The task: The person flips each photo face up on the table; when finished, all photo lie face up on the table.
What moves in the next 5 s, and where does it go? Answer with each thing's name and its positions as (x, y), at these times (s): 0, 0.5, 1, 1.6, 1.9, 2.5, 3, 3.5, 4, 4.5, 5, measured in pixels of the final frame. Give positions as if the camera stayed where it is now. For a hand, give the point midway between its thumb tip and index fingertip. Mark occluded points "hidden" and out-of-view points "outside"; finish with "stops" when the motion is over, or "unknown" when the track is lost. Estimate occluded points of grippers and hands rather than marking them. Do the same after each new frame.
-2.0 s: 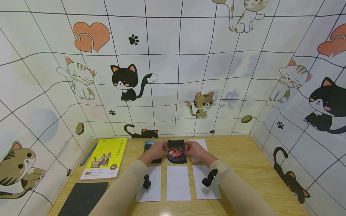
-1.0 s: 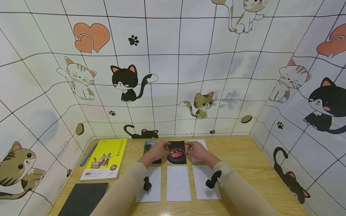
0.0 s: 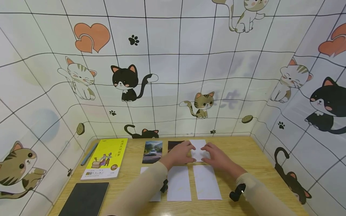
left hand: (198, 156) (203, 157) (203, 157) (202, 157) (203, 156) (202, 157) (202, 156) (202, 155) (202, 153) (202, 150) (203, 148)
right hand: (203, 155) (205, 157) (204, 157) (205, 157) (206, 157) (207, 158) (207, 157) (207, 154) (206, 151) (208, 148) (207, 145)

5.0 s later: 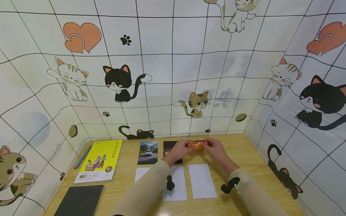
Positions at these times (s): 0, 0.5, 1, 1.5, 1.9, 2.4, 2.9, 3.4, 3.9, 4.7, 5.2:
left hand: (198, 147) (197, 144) (198, 143) (199, 146) (190, 138) (187, 136) (191, 142) (188, 135) (190, 139) (190, 139) (190, 144)
right hand: (202, 144) (202, 138) (204, 133) (208, 130) (209, 137) (206, 140) (208, 137) (204, 146) (204, 140) (207, 139) (206, 142)

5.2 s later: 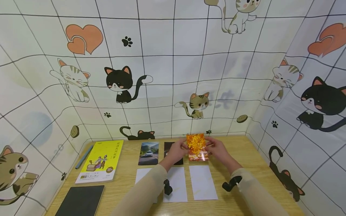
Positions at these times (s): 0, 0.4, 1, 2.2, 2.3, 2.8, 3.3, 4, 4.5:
left hand: (191, 144) (191, 147) (190, 149) (191, 150) (191, 150) (184, 154) (163, 170) (147, 190) (145, 193)
right hand: (207, 143) (206, 145) (206, 148) (206, 149) (206, 149) (196, 158) (168, 177) (149, 193) (148, 193)

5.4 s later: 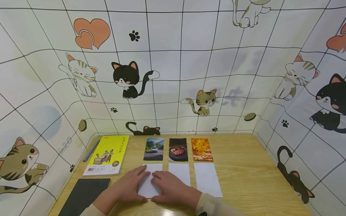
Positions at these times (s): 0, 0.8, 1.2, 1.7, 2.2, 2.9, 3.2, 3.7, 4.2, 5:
steak photo with dark background: (149, 181) (150, 179) (150, 176) (151, 174) (151, 172) (150, 170) (149, 169) (149, 167) (150, 169) (151, 171)
left hand: (152, 188) (153, 188) (152, 186) (150, 185) (151, 181) (151, 174) (150, 173) (150, 170) (149, 164) (151, 165)
right hand: (153, 190) (153, 187) (154, 185) (153, 184) (154, 180) (154, 172) (154, 170) (153, 167) (152, 161) (155, 157)

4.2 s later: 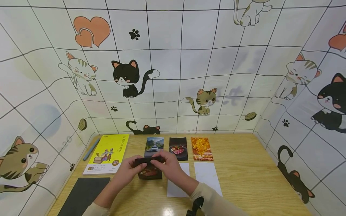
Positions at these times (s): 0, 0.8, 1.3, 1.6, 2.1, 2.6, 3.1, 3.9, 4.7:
steak photo with dark background: (150, 169) (150, 171) (150, 173) (151, 174) (149, 178) stops
left hand: (149, 164) (151, 164) (151, 167) (147, 173) (144, 177) stops
right hand: (152, 161) (155, 156) (156, 156) (157, 157) (158, 163) (159, 165) stops

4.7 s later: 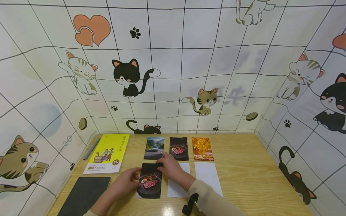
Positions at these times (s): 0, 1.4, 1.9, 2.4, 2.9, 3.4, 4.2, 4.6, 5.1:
left hand: (144, 178) (177, 183) (179, 184) (179, 185) (179, 185) (178, 184) (178, 185) (179, 186) (178, 189)
right hand: (159, 166) (182, 178) (183, 182) (183, 185) stops

